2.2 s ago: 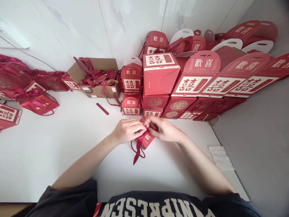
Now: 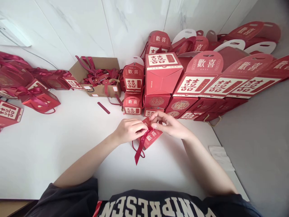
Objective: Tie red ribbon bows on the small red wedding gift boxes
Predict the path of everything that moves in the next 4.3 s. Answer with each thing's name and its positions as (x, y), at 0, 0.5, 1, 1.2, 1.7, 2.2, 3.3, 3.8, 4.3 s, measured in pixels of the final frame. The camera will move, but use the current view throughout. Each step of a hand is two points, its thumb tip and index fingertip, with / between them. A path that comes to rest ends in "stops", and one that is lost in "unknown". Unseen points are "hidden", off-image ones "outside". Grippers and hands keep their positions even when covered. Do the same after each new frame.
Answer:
small red wedding gift box: (149, 134) (150, 134) (150, 134) (148, 134) (147, 134) (146, 134) (147, 135) (146, 134) (145, 141)
red satin ribbon: (147, 132) (158, 127) (156, 129) (152, 130) (149, 129) (146, 131) (146, 133) (147, 130) (145, 138)
left hand: (145, 128)/(146, 130) (145, 129)/(146, 131) (145, 130)/(147, 132) (145, 130)/(146, 132) (144, 128)/(136, 131) (138, 135)/(128, 135) (145, 138)/(131, 138) (142, 129)/(131, 135) (138, 133)/(127, 136)
right hand: (152, 127)/(151, 123) (169, 118)/(168, 118) (157, 126)/(157, 127) (154, 132)/(155, 132) (155, 127)/(160, 131) (157, 129)/(162, 133) (153, 130)/(156, 131) (157, 125)/(158, 127) (157, 134)/(163, 138)

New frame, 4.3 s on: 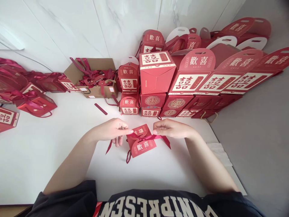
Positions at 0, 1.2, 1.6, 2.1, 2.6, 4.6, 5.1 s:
small red wedding gift box: (141, 141) (144, 135) (144, 132) (143, 130) (142, 124) stops
red satin ribbon: (142, 138) (142, 132) (144, 129) (117, 125) stops
left hand: (135, 133)/(124, 137) (141, 139)/(127, 133) (136, 131)/(129, 136) (171, 150)/(178, 153) (165, 150)/(180, 154) (176, 152)/(174, 155) (168, 151)/(172, 154)
right hand: (154, 133)/(160, 137) (149, 132)/(156, 136) (156, 124)/(158, 125) unknown

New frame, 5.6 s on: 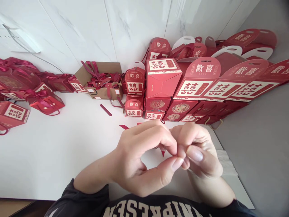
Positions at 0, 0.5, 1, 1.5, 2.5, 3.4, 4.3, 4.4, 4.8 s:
small red wedding gift box: (150, 126) (150, 126) (150, 126) hidden hidden (148, 137) stops
red satin ribbon: (124, 127) (124, 127) (124, 127) (124, 127) (124, 127) (148, 131) (149, 133) (149, 134) (147, 136)
left hand: (182, 160)/(179, 162) (179, 154)/(175, 155) (180, 153)/(174, 154) (172, 159)/(162, 155) (172, 159)/(158, 148) (140, 136)/(135, 126) (144, 136)/(136, 138) (142, 136)/(135, 139) (133, 147)/(134, 145)
right hand: (189, 153)/(186, 162) (184, 155)/(185, 144) (184, 156)/(197, 148) (174, 152)/(190, 152) (173, 151)/(187, 154) (158, 127)/(161, 128) (156, 131)/(165, 135) stops

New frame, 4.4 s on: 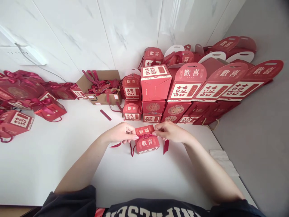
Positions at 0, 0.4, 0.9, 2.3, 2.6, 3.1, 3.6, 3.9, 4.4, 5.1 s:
left hand: (140, 138)/(134, 141) (131, 148)/(132, 147) (146, 137)/(145, 139) (146, 136)/(141, 133) (146, 135)/(140, 134) (145, 132)/(140, 133) (144, 138)/(142, 135) (143, 135)/(147, 134) (142, 131)/(143, 133) (144, 135)/(137, 134)
right hand: (154, 132)/(162, 136) (154, 133)/(162, 138) (154, 134)/(161, 138) (147, 131)/(147, 132) (147, 133)/(147, 133) (149, 137)/(145, 139) (148, 136)/(147, 134) (149, 135)/(150, 134) (148, 132)/(145, 130) (150, 132)/(148, 133)

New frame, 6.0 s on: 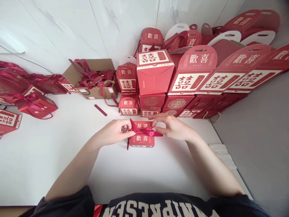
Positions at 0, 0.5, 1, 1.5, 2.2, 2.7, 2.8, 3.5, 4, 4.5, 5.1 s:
left hand: (134, 133)/(128, 135) (131, 133)/(134, 138) (129, 141)/(135, 148) (131, 132)/(135, 131) (127, 128)/(136, 132) (132, 128)/(133, 129) (134, 130)/(133, 132) (136, 131)/(130, 137) (137, 130)/(130, 136) (137, 134)/(130, 138) (136, 131)/(129, 136)
right hand: (155, 128)/(153, 130) (154, 122)/(151, 125) (151, 132)/(150, 131) (150, 130)/(152, 132) (151, 128)/(151, 130) (150, 129)/(149, 129) (150, 130)/(150, 130) (149, 130)/(151, 133) (149, 128)/(152, 134) (152, 123)/(152, 124) (155, 132)/(165, 136)

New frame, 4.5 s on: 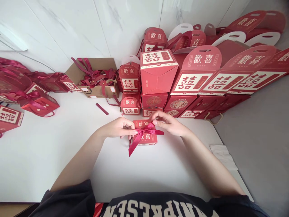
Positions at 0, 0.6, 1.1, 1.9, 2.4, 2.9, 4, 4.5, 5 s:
small red wedding gift box: (144, 133) (144, 133) (144, 133) (145, 133) (144, 133) (144, 133) (145, 136) (145, 137) (143, 138)
left hand: (139, 133)/(132, 137) (138, 130)/(131, 135) (141, 136)/(131, 134) (142, 139)/(128, 130) (141, 139)/(127, 129) (141, 138)/(127, 129) (145, 132)/(130, 133) (141, 139)/(135, 132) (133, 142)/(129, 149)
right hand: (154, 122)/(154, 124) (157, 131)/(167, 135) (164, 132)/(164, 135) (152, 127)/(156, 133) (154, 126)/(156, 131) (154, 124)/(156, 130) (159, 139)/(163, 149) (168, 146)/(166, 148) (154, 129)/(156, 131)

